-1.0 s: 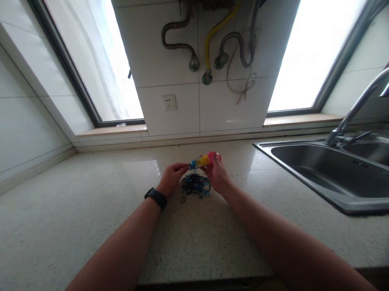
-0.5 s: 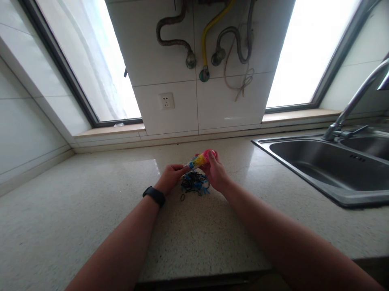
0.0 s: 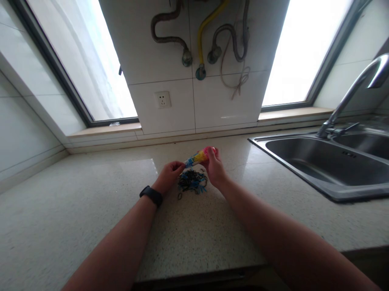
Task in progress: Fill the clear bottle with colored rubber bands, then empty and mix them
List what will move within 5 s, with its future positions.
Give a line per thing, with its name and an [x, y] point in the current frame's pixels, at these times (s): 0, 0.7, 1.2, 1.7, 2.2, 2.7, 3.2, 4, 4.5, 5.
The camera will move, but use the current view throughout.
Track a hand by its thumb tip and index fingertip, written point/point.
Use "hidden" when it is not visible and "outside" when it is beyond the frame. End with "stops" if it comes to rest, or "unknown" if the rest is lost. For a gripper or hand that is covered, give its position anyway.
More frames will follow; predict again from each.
small clear plastic bottle: [204, 155] [205, 154] [200, 158] [206, 155] [211, 152] [197, 160] [196, 160] [197, 156] [193, 158] [198, 163]
left hand: [187, 166]/[186, 169] [188, 169]/[191, 161] [193, 176]/[194, 160] [190, 176]/[193, 169] [187, 172]/[192, 164] [183, 168]/[186, 165] [183, 168]/[186, 165] [183, 168]/[186, 168] stops

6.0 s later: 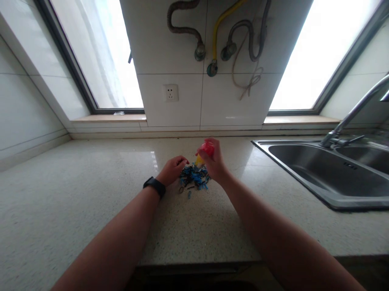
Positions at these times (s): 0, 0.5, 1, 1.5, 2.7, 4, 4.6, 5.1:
left hand: [186, 161]/[189, 164] [189, 160]/[189, 161] [193, 161]/[195, 160] [191, 160]/[189, 164] [196, 167]/[197, 156] [194, 167]/[199, 159] [193, 161]/[190, 161] [193, 163]/[190, 158]
right hand: [197, 155]/[200, 145] [219, 143]/[216, 147] [217, 144]/[213, 149] [212, 146]/[210, 149] [216, 144]/[213, 149] [219, 145]/[216, 148] [217, 145]/[217, 146] [214, 145]/[216, 145]

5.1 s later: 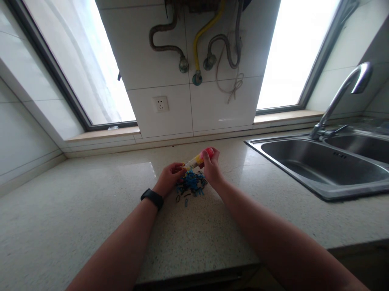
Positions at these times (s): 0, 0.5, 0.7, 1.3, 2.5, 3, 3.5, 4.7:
small clear plastic bottle: [202, 158] [200, 158] [197, 159] [196, 159] [201, 158] [194, 160] [200, 159] [204, 157]
left hand: [187, 170]/[185, 166] [189, 175]/[191, 165] [193, 180]/[194, 164] [189, 179]/[192, 164] [189, 172]/[188, 163] [194, 181]/[192, 160] [191, 177]/[193, 167] [189, 178]/[187, 171]
right hand: [205, 151]/[208, 150] [207, 150]/[207, 153] [199, 153]/[200, 154] [199, 152]/[201, 153] [209, 148]/[209, 152] [196, 155]/[199, 152] [204, 150]/[205, 153] [209, 148]/[211, 148]

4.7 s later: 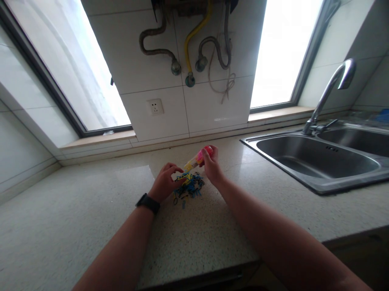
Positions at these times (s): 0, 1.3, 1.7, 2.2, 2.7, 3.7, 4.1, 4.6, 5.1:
small clear plastic bottle: [199, 158] [197, 160] [197, 159] [198, 158] [196, 158] [198, 156] [198, 157] [200, 159] [191, 161]
left hand: [185, 179]/[183, 172] [186, 177]/[185, 174] [186, 176]/[184, 173] [184, 176]/[184, 174] [183, 175]/[184, 175] [182, 174]/[184, 175] [182, 174]/[184, 175] [185, 173]/[186, 171] [188, 176]/[185, 160]
right hand: [204, 149]/[206, 148] [196, 156]/[200, 147] [196, 156]/[201, 146] [195, 156]/[202, 146] [193, 158]/[197, 145] [196, 156]/[199, 143] [199, 153]/[202, 144] [206, 151]/[205, 155] [198, 154]/[196, 156]

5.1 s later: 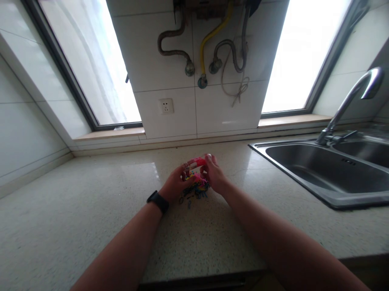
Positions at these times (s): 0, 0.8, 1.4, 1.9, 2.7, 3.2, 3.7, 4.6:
left hand: [195, 177]/[193, 161] [188, 175]/[194, 168] [188, 172]/[190, 162] unknown
right hand: [207, 156]/[205, 158] [208, 155]/[208, 156] [211, 154]/[212, 153] [200, 160]/[202, 157] [204, 155]/[206, 155] [205, 155]/[208, 155] [209, 152]/[212, 152] [200, 159]/[202, 158]

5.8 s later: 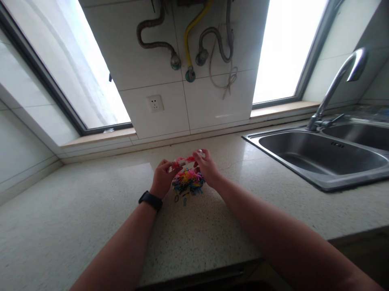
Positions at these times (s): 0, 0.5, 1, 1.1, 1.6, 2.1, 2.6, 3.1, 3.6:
small clear plastic bottle: [190, 159] [190, 159] [198, 152] [198, 151] [198, 155] [196, 156] [193, 158] stops
right hand: [194, 152]/[198, 152] [194, 153]/[198, 152] [199, 149]/[203, 138] [196, 152]/[202, 138] [196, 154]/[200, 142] [205, 146]/[204, 152] [202, 148]/[201, 154] [199, 150]/[199, 153] [196, 152]/[198, 152]

